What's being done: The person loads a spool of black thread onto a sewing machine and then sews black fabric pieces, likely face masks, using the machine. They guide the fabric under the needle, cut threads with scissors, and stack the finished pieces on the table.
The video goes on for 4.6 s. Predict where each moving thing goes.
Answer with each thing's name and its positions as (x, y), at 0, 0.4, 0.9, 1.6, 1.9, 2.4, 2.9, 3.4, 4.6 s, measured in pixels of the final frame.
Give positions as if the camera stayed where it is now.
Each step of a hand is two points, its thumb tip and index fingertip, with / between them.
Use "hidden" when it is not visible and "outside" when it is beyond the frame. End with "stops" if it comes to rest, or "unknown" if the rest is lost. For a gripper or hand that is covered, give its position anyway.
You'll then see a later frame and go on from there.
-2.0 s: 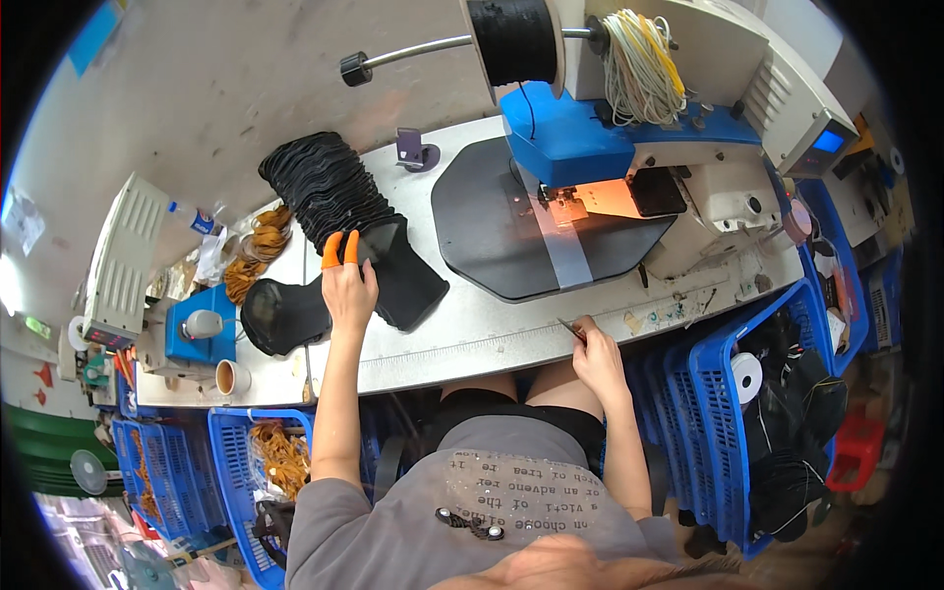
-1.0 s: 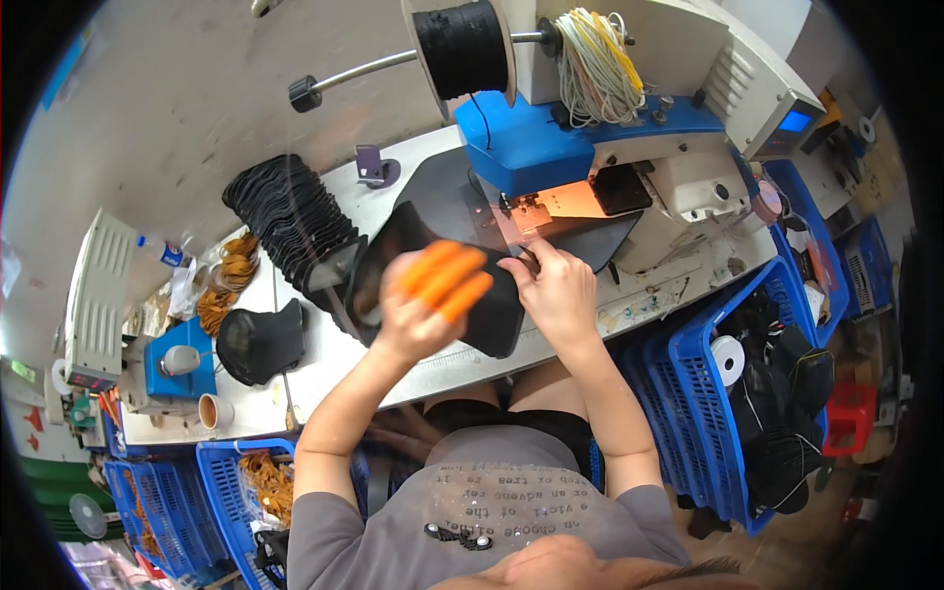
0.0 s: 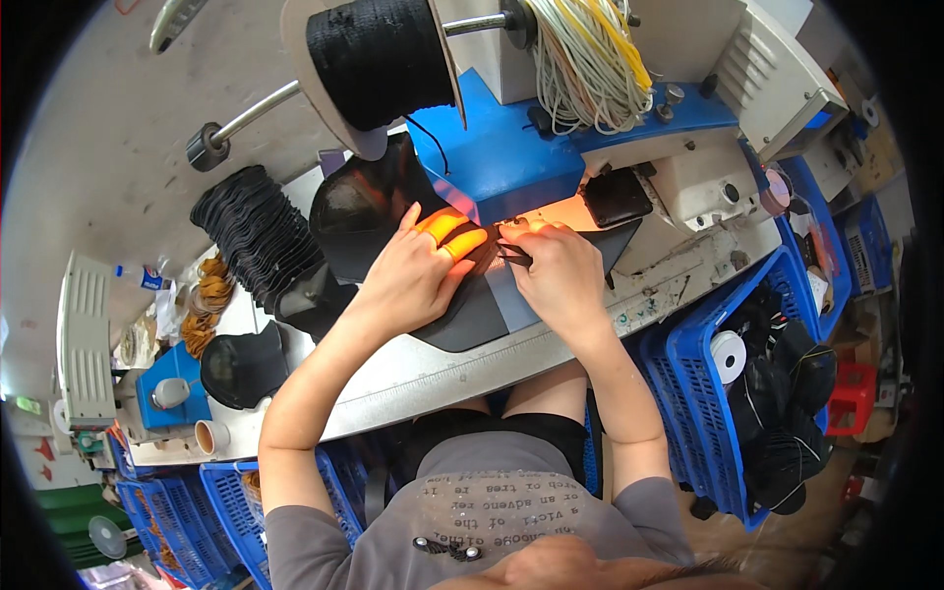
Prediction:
black fabric piece: (381, 214) (377, 198) (376, 188) (377, 183) (375, 186) (377, 249) (359, 235) (349, 229) (369, 294)
red-handled thread snips: (515, 255) (514, 255) (553, 275) (561, 294) stops
left hand: (466, 268)/(474, 237) (456, 255)/(466, 231) (457, 247)/(463, 225) (455, 245)/(464, 227) (456, 245)/(461, 226) (464, 269)/(471, 247) (454, 270)/(459, 246) (448, 269)/(469, 239) (461, 259)/(464, 228)
right hand: (512, 254)/(509, 233) (515, 258)/(505, 225) (545, 267)/(537, 243) (550, 262)/(546, 252) (552, 268)/(545, 253) (547, 262)/(545, 253) (546, 262)/(543, 254) (547, 266)/(542, 254) (549, 270)/(543, 255)

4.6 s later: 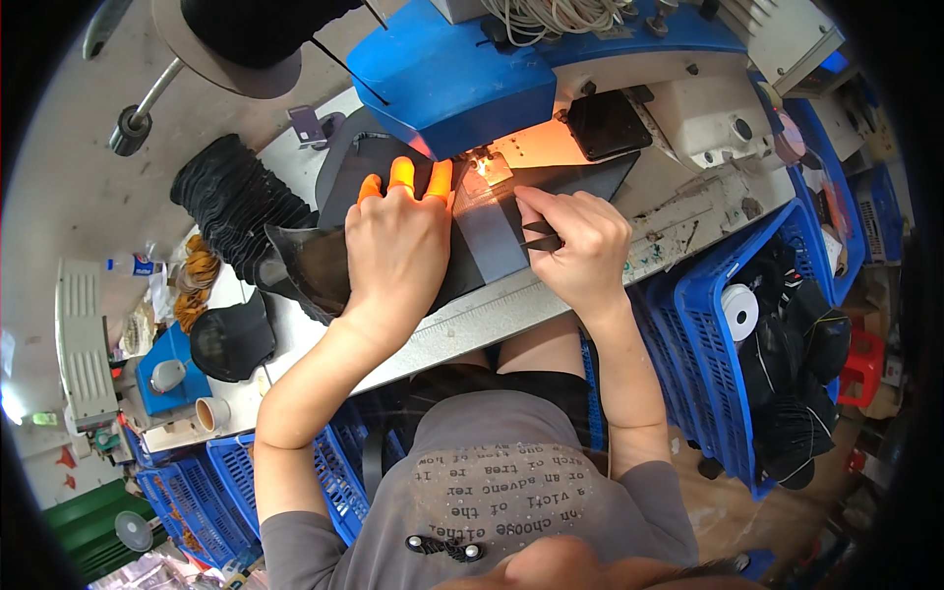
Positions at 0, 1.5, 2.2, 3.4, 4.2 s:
black fabric piece: (336, 251) (375, 219) (371, 249) (369, 314) (392, 329)
red-handled thread snips: (541, 236) (475, 168) (522, 238) (448, 336) (436, 329)
left hand: (436, 204)/(437, 170) (447, 215)/(428, 187) (448, 291)/(442, 249) (302, 387)/(291, 350) (329, 361)/(337, 335)
right hand: (535, 211)/(526, 195) (486, 189)/(499, 176) (519, 241)/(491, 204) (394, 346)/(396, 337) (388, 334)/(403, 341)

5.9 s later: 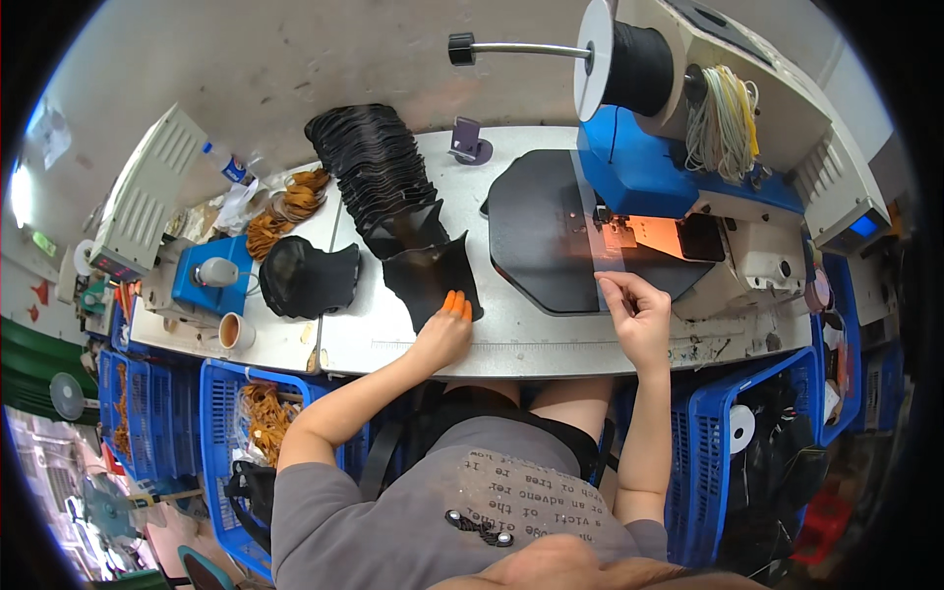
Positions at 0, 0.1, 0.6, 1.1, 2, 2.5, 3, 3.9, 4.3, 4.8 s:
black fabric piece: (431, 280) (428, 282) (430, 281) (432, 283) (513, 204) (511, 180) (516, 167) (512, 154) (497, 194) (513, 205)
red-handled thread snips: (628, 302) (627, 302) (620, 303) (623, 307) (618, 290) (609, 254) (606, 254) (622, 289) stops
left hand: (463, 327)/(462, 303) (462, 327)/(460, 303) (462, 329)/(462, 310) (467, 330)/(459, 319) (579, 279)/(590, 261) (577, 254)/(591, 234) (569, 239)/(574, 218) (562, 229)/(572, 218) (569, 239)/(574, 222) (558, 260)/(579, 243)
right hand: (601, 283)/(599, 276) (599, 282)/(596, 275) (595, 285)/(595, 275) (596, 290)/(593, 277) (625, 294)/(620, 262) (609, 256)/(613, 237) (603, 249)/(608, 229) (621, 270)/(626, 260) (626, 273)/(624, 260) (625, 295)/(615, 257)

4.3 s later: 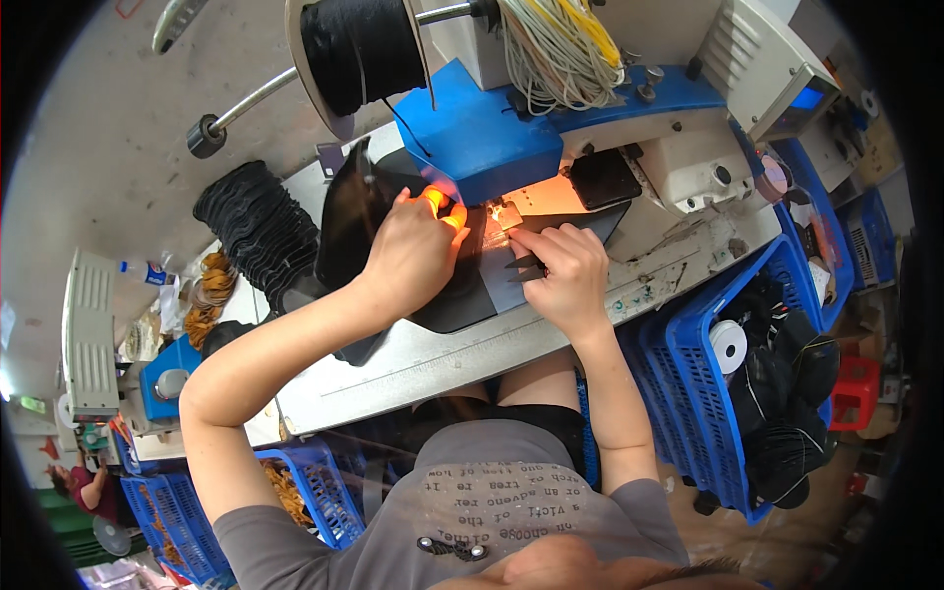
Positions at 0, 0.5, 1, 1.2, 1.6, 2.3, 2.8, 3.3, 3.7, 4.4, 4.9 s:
black fabric piece: (361, 221) (390, 228) (360, 192) (350, 216) (376, 261) (364, 272) (356, 274) (358, 292) (351, 337) (189, 388) (212, 377)
black fabric piece: (354, 345) (354, 345) (354, 345) (354, 345) (354, 345) (354, 345) (354, 345) (354, 345) (354, 345) (354, 345) (312, 320)
red-handled thread snips: (527, 268) (525, 274) (526, 276) (527, 274) (526, 275) (528, 276) (493, 222) (504, 228) (514, 227) (519, 226) (527, 237)
left hand: (455, 235)/(455, 215) (445, 267)/(464, 238) (442, 243)/(440, 211) (443, 239)/(438, 210) (468, 236)/(432, 252) (456, 241)/(421, 246) (461, 241)/(427, 256) (458, 269)/(441, 237) (450, 354)/(435, 292) (258, 361)/(242, 339) (387, 335)/(371, 308)
right hand: (528, 251)/(519, 238) (536, 274)/(507, 239) (539, 276)/(511, 240) (538, 273)/(511, 239) (539, 273)/(514, 241) (530, 281)/(529, 255) (507, 244)/(520, 225) (504, 231)/(515, 220) stops

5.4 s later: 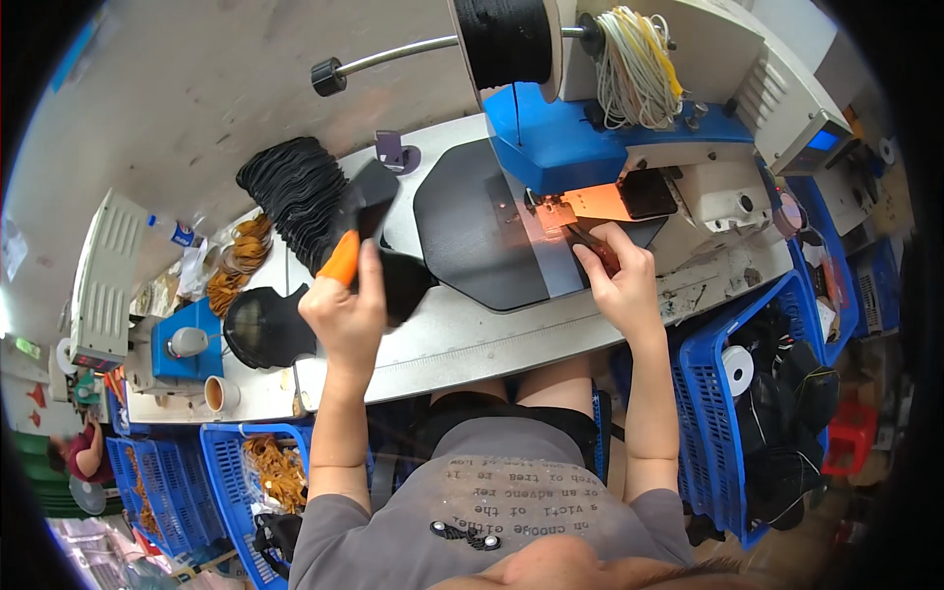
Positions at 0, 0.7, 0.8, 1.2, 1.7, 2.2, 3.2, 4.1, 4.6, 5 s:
black fabric piece: (369, 243) (438, 208) (434, 201) (431, 176) (434, 147) (436, 147) (429, 155) (463, 213) (466, 196) (448, 186)
red-handled thread snips: (594, 246) (555, 245) (550, 237) (551, 230) (553, 236) (587, 255) stops
left hand: (383, 247)/(377, 259) (513, 255)/(520, 228) (513, 249)/(522, 222) (506, 237)/(521, 214) (499, 223)/(514, 204) (496, 223)/(515, 204) (507, 223)/(507, 212) (515, 239)/(510, 220) (504, 246)/(509, 218) (508, 232)/(501, 202)
right hand: (578, 248)/(584, 240) (556, 246)/(555, 224) (553, 240)/(552, 217) (544, 232)/(544, 209) (549, 227)/(550, 211) (581, 234)/(580, 226) (581, 232)/(582, 225) (580, 234)/(578, 224) (585, 244)/(578, 226) (577, 231)/(578, 226)

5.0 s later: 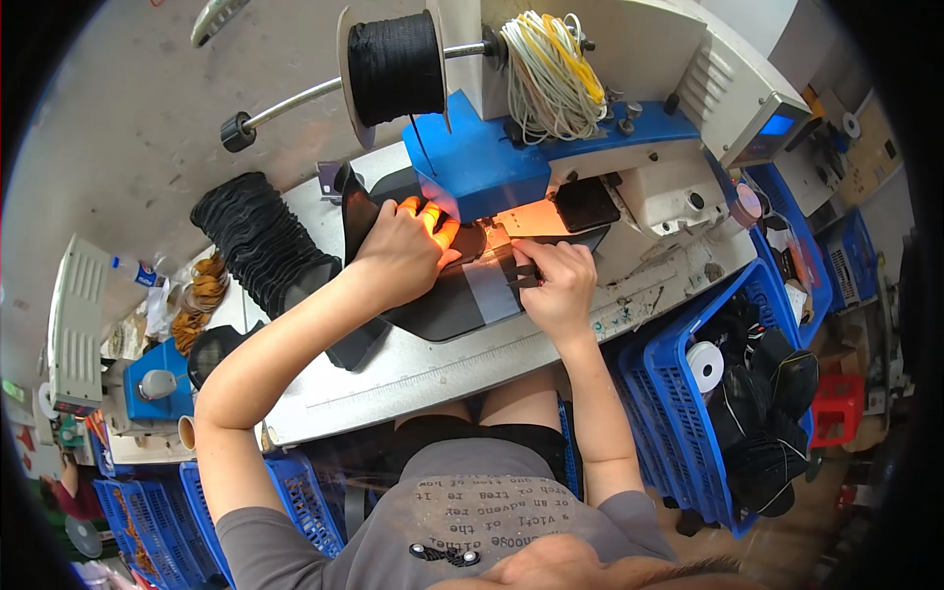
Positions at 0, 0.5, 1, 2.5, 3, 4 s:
black fabric piece: (372, 224) (363, 240) (383, 259) (375, 288) (373, 299) (390, 295)
red-handled thread snips: (527, 276) (530, 275) (525, 276) (518, 283) (490, 335) (478, 364)
left hand: (451, 257)/(443, 227) (453, 241)/(429, 228) (446, 254)/(438, 255) (469, 332)/(436, 268) (438, 343)/(434, 324) (439, 335)/(439, 321)
right hand: (519, 251)/(520, 246) (521, 252)/(520, 247) (527, 263)/(519, 247) (524, 292)/(510, 268) (456, 337)/(454, 328) (467, 337)/(456, 323)

